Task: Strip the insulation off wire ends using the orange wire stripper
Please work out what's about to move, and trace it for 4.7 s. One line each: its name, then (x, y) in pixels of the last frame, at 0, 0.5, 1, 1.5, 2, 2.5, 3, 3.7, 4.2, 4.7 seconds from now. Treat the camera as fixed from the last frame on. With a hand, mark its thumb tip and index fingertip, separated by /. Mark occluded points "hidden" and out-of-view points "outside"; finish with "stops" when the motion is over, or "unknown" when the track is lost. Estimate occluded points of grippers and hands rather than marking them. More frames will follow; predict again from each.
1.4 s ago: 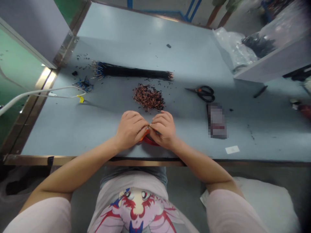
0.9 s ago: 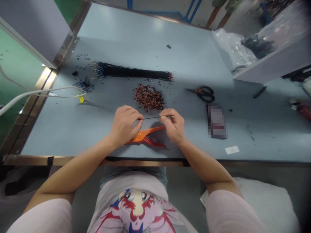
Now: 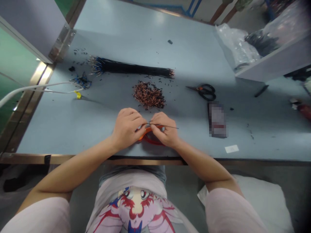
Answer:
orange wire stripper: (144, 134) (144, 134) (144, 134) (144, 134) (144, 134) (144, 134) (144, 134) (156, 121) (150, 106) (151, 108)
single thin black wire: (150, 124) (149, 123) (129, 102) (137, 110) (138, 108) (147, 121) (135, 108) (117, 84) (121, 98) (127, 103)
left hand: (146, 124)/(146, 125) (146, 124)/(145, 124) (129, 104)/(130, 105) (136, 111)/(137, 112) (137, 109)/(138, 109) (146, 123)/(147, 123) (134, 110)/(136, 111) (120, 86)/(122, 87) (127, 93)/(133, 91) (133, 98)/(137, 92)
right hand: (151, 125)/(151, 128) (152, 124)/(152, 129) (149, 122)/(148, 118) (146, 124)/(146, 116) (149, 121)/(149, 114) (151, 124)/(148, 124) (148, 122)/(148, 119) (157, 126)/(156, 117) (152, 125)/(146, 118) (154, 118)/(144, 115)

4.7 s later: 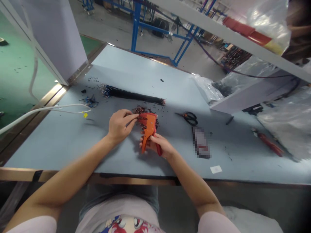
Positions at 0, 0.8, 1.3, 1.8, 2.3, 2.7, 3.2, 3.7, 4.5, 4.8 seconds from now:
left hand: (135, 119)/(138, 115) (134, 122)/(137, 120) (136, 123)/(136, 122) (137, 123)/(138, 122) stops
right hand: (151, 137)/(142, 134) (152, 140)/(143, 137) (151, 140)/(144, 138) (150, 140)/(144, 140) (149, 140)/(145, 141) (148, 141)/(146, 144) (151, 141)/(147, 143) (155, 140)/(147, 139) (152, 145)/(144, 142) (152, 144)/(144, 144)

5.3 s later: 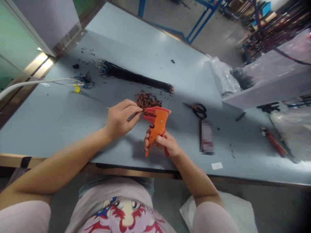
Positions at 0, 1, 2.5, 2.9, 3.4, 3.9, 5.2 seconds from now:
orange wire stripper: (159, 125) (159, 124) (140, 144) stops
single thin black wire: (135, 115) (136, 117) (148, 121) (152, 125) (136, 109) (149, 124) (148, 122)
left hand: (140, 113)/(142, 112) (140, 114)/(142, 116) (145, 121)/(147, 121) (150, 130)/(153, 128) (139, 111)/(138, 112) (147, 124)/(147, 125) (146, 122)/(146, 121)
right hand: (157, 138)/(147, 137) (154, 134)/(154, 140) (151, 132)/(156, 121) (156, 129)/(152, 127) (169, 121)/(166, 119) (153, 128)/(151, 123) (158, 127)/(156, 128)

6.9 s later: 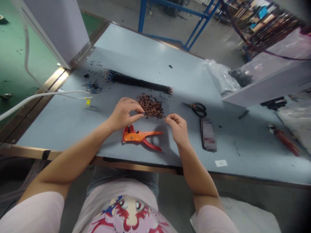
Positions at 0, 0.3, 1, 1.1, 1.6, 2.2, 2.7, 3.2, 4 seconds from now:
single thin black wire: (145, 115) (145, 114) (146, 115) (146, 116) (151, 128) (151, 128) (145, 113) (152, 124) (143, 111)
left hand: (145, 114)/(143, 113) (144, 113)/(143, 112) (143, 115)/(145, 114) (143, 116)/(144, 116) (150, 124)/(154, 116) (150, 128)/(145, 129) (143, 113)/(143, 114) (149, 124)/(149, 125) (142, 112)/(143, 113)
right hand: (168, 119)/(167, 122) (167, 119)/(167, 122) (168, 119)/(168, 122) (169, 118)/(168, 121) (154, 127)/(154, 130) (151, 128)/(152, 131) (159, 121)/(159, 118) (155, 125)/(153, 127) (170, 117)/(168, 117)

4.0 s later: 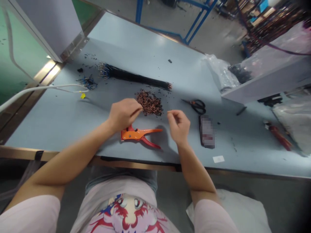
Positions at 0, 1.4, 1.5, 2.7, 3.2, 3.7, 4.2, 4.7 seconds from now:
orange wire stripper: (139, 135) (139, 135) (138, 136) (163, 114) stops
single thin black wire: (142, 109) (125, 94) (123, 92) (134, 105) (137, 106) (138, 108) stops
left hand: (141, 110)/(141, 111) (127, 94)/(129, 94) (126, 93)/(128, 93) (137, 105)/(141, 104) (139, 106)/(142, 106) (140, 108)/(143, 108) (140, 110)/(144, 110) (141, 111)/(144, 110)
right hand: (170, 114)/(167, 114) (140, 151)/(141, 129) (140, 151)/(140, 129) (159, 129)/(150, 120) (159, 129)/(148, 120) (161, 129)/(148, 123) (158, 129)/(149, 124) (158, 130)/(150, 127)

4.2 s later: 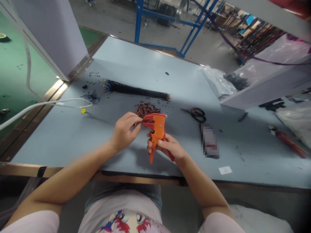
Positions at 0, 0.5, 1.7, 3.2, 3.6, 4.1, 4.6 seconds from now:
orange wire stripper: (158, 131) (159, 131) (159, 131) (159, 131) (160, 131) (165, 123) (142, 144)
single thin black wire: (138, 122) (138, 123) (138, 124) (137, 126) (137, 125) (123, 110) (135, 125)
left hand: (140, 123)/(143, 123) (141, 123)/(143, 123) (140, 124)/(142, 124) (141, 124)/(142, 126) (141, 124)/(142, 125) (128, 110)/(128, 110) (139, 124)/(141, 123)
right hand: (158, 142)/(149, 136) (157, 143)/(150, 138) (157, 144)/(151, 141) (154, 144)/(154, 144) (155, 141)/(158, 144) (161, 133)/(159, 128) (147, 141)/(149, 134)

